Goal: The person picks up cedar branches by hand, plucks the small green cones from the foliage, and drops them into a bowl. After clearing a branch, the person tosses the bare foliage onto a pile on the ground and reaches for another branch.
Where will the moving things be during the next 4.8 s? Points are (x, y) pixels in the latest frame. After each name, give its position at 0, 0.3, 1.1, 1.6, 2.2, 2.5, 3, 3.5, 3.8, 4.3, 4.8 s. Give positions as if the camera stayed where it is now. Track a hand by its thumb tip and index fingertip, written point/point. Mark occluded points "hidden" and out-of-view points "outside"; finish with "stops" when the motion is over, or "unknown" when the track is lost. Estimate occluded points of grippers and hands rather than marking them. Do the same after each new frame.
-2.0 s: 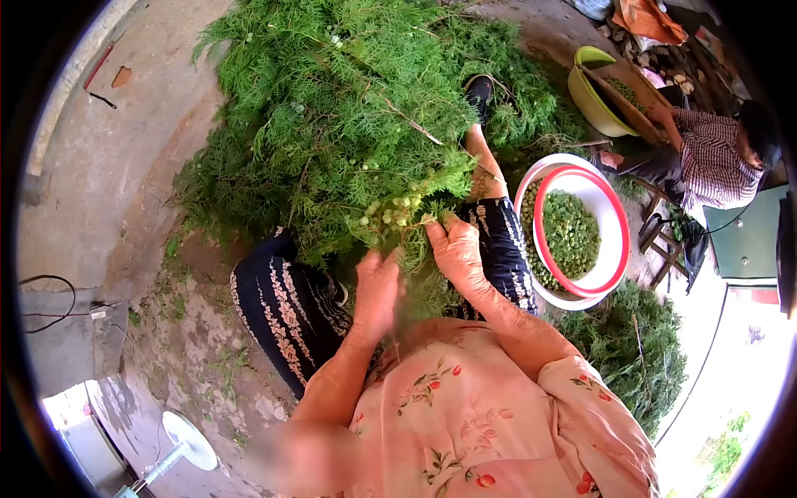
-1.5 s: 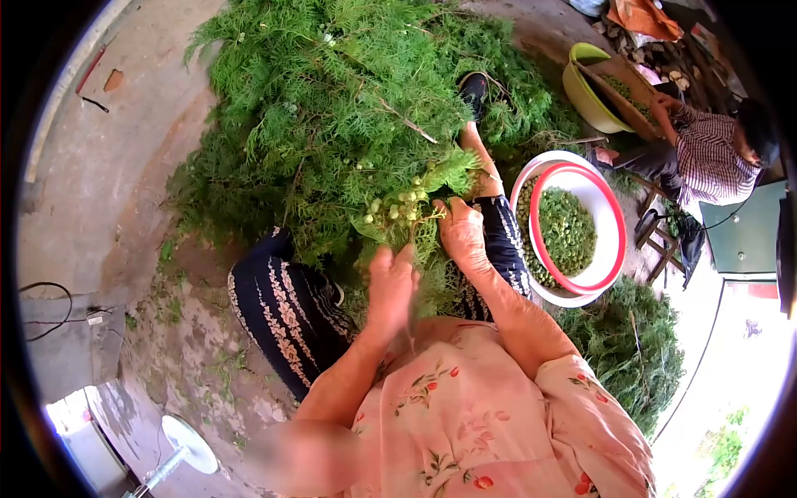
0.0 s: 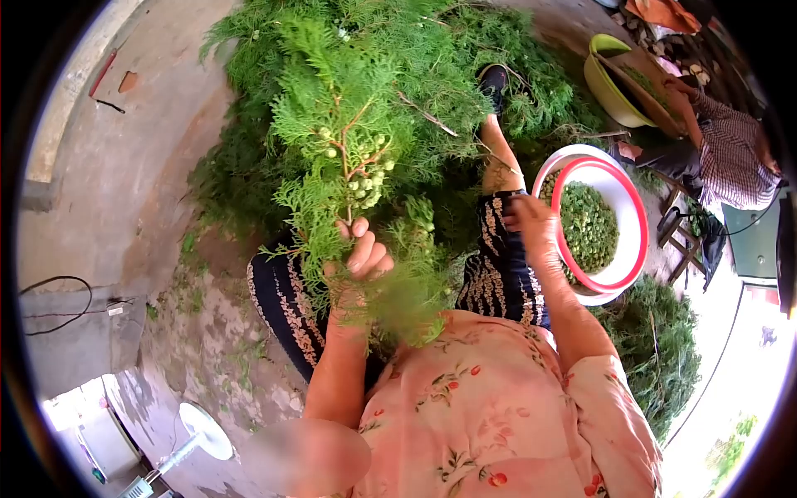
cedar branch with green cones: (349, 193) (343, 197) (308, 212) (335, 196) (369, 208) (361, 205) (371, 202) (399, 207) (389, 206) (419, 196) (410, 170)
left hand: (336, 239)/(358, 231) (331, 225)/(347, 235) (296, 232)/(311, 238) (321, 228)/(332, 219) (333, 229)/(362, 221) (364, 227)/(366, 224) (378, 233)/(374, 245) (403, 237)/(395, 229) (388, 242)/(401, 222) (408, 234)/(428, 214) (398, 202)/(409, 189)
right hand: (517, 203)/(510, 202) (441, 226)/(433, 231) (448, 242)/(447, 251) (493, 208)/(482, 212) (481, 223)/(462, 215) (430, 266)/(423, 263) (521, 235)/(516, 230) (484, 223)/(482, 211) (487, 216)/(480, 206) (460, 216)/(455, 200) (444, 193)/(444, 181)

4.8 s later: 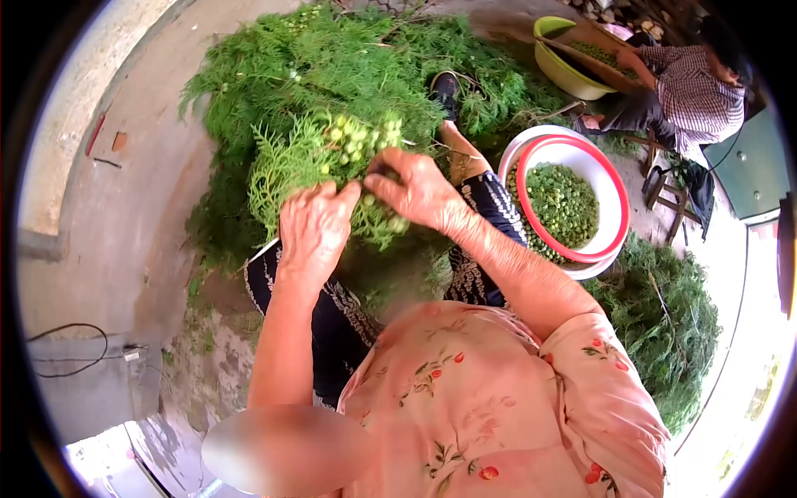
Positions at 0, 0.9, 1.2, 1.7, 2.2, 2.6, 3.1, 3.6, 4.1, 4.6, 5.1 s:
cedar branch with green cones: (342, 172) (353, 137) (381, 154) (434, 105) (519, 108) (522, 110) (525, 101) (512, 87) (505, 90) (529, 111) (529, 116)
left hand: (337, 199)/(346, 188) (361, 170)/(372, 160) (385, 165)/(395, 159) (428, 138)/(441, 135) (525, 128)/(527, 132) (524, 127)/(524, 129) (526, 117)/(532, 112) (513, 114)/(523, 108) (512, 107)/(512, 104) (521, 108)/(519, 109) (521, 120)/(521, 118)
right hand: (372, 183)/(374, 175) (390, 138)/(405, 131) (408, 140)/(426, 139) (464, 108)/(479, 122) (567, 110)/(562, 128) (609, 141)/(602, 148) (618, 143)/(615, 142) (547, 119)/(545, 100) (586, 117)/(583, 114) (606, 121)/(606, 114) (567, 109)/(568, 101)

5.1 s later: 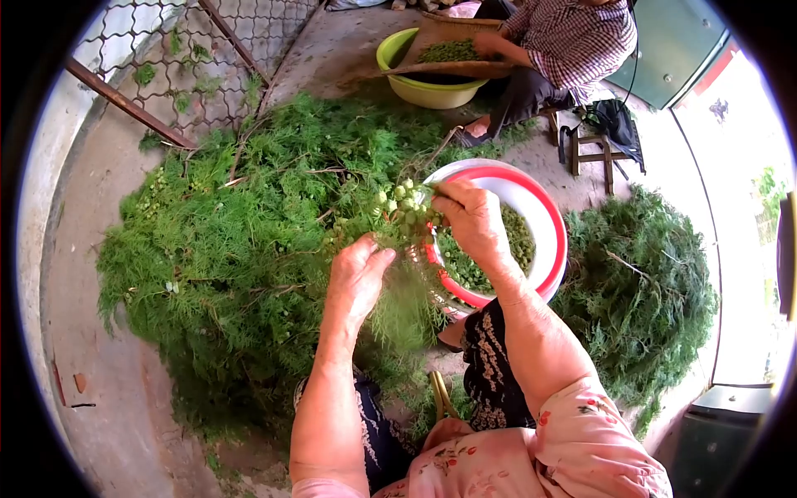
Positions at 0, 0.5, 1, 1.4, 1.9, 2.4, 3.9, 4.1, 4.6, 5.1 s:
cedar branch with green cones: (396, 243) (419, 274) (412, 281) (418, 287) (430, 302) (404, 272) (379, 248) (378, 246) (391, 258) (400, 271)
left hand: (390, 254)/(389, 250) (413, 267)/(412, 263) (411, 277)/(407, 273) (414, 273)/(409, 267) (412, 283)/(410, 290) (372, 272)/(368, 268) (381, 264)/(365, 239) (376, 266)/(360, 241) (389, 277)/(379, 249) (403, 293)/(397, 264)
right hand: (437, 202)/(435, 188) (438, 193)/(430, 189) (414, 229)/(422, 224) (411, 219)/(427, 223) (474, 179)/(477, 188) (515, 175)/(507, 189) (429, 202)/(425, 212) (475, 183)/(472, 192) (495, 177)/(489, 163) (440, 192)/(441, 183)

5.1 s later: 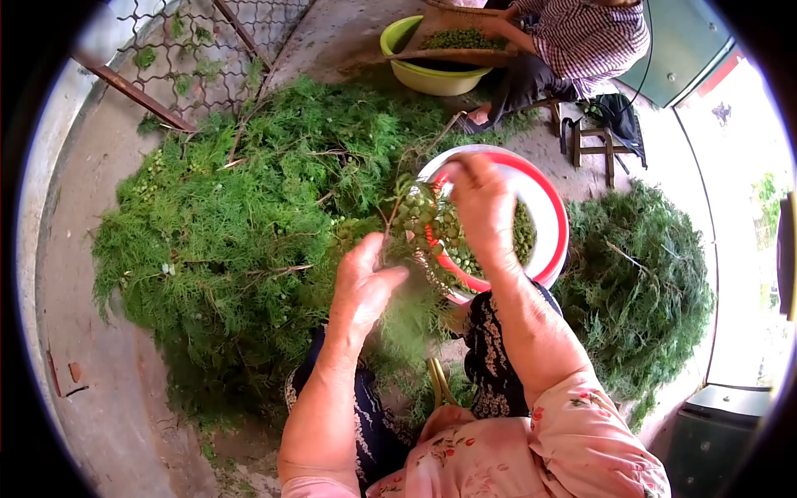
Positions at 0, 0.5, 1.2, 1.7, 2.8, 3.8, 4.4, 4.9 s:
cedar branch with green cones: (405, 249) (394, 237) (378, 243) (341, 231) (340, 229) (367, 220) (368, 204) (345, 188)
left hand: (407, 272)/(402, 242) (387, 262)/(381, 233) (364, 256)/(358, 233) (341, 247)/(339, 239) (305, 243)/(302, 222) (324, 241)/(329, 220) (352, 232)/(324, 217) (336, 221)/(331, 216)
right hand: (448, 170)/(448, 161) (453, 179)/(446, 174) (398, 248)/(391, 227) (367, 264)/(383, 277) (345, 369)/(358, 393) (393, 221)/(384, 223) (493, 185)/(505, 176) (372, 303)/(353, 270)

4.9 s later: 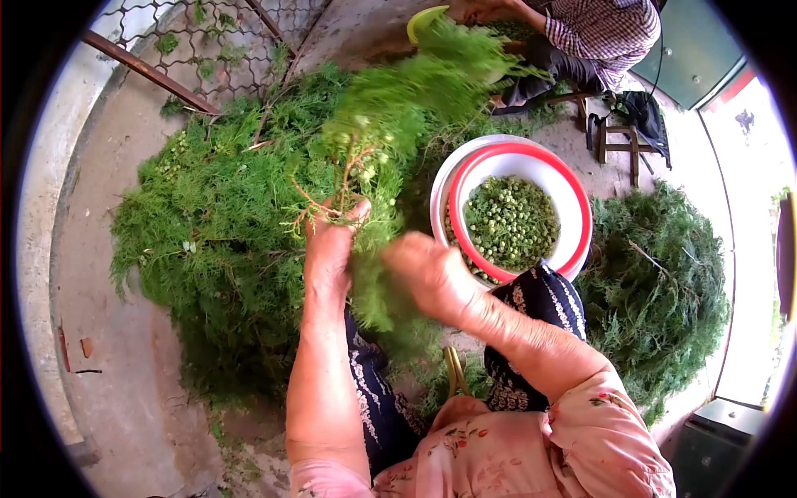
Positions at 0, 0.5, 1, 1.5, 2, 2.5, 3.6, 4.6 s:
cedar branch with green cones: (374, 168) (284, 208) (262, 318) (270, 455) (322, 407) (387, 386) (499, 303) (476, 300)
left hand: (363, 200)/(358, 195) (325, 211)/(327, 210) (280, 339)/(302, 332) (293, 441)/(300, 435) (377, 438)/(377, 406) (444, 415)/(442, 398) (479, 341)/(490, 327) (476, 348)/(484, 321)
right hand: (396, 283)/(378, 249) (408, 257)/(397, 250) (421, 318)/(418, 309) (381, 452)/(388, 453) (462, 424)/(472, 394) (424, 442)/(433, 330) (508, 285)/(510, 267) (559, 211)/(567, 197)

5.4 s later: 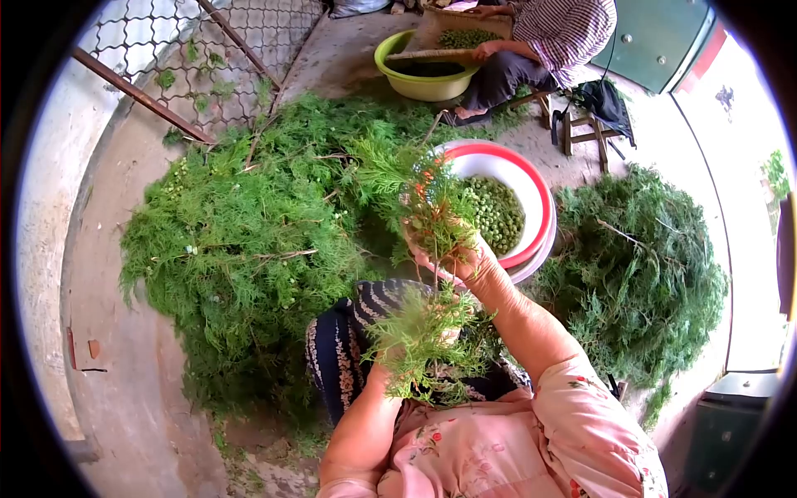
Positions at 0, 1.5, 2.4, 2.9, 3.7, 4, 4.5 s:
cedar branch with green cones: (426, 261) (439, 287) (437, 284) (443, 281) stops
left hand: (421, 312)/(444, 303) (435, 309)/(451, 292) (430, 305)/(445, 290) (438, 300)/(453, 293) (442, 305)/(465, 303) (428, 298)/(449, 293) (429, 304)/(442, 290)
right hand: (444, 208)/(415, 210) (431, 212)/(440, 223) (437, 210)/(444, 221) (445, 200)/(437, 205) (438, 200)/(434, 207) (430, 198)/(438, 207) (438, 196)/(443, 202)

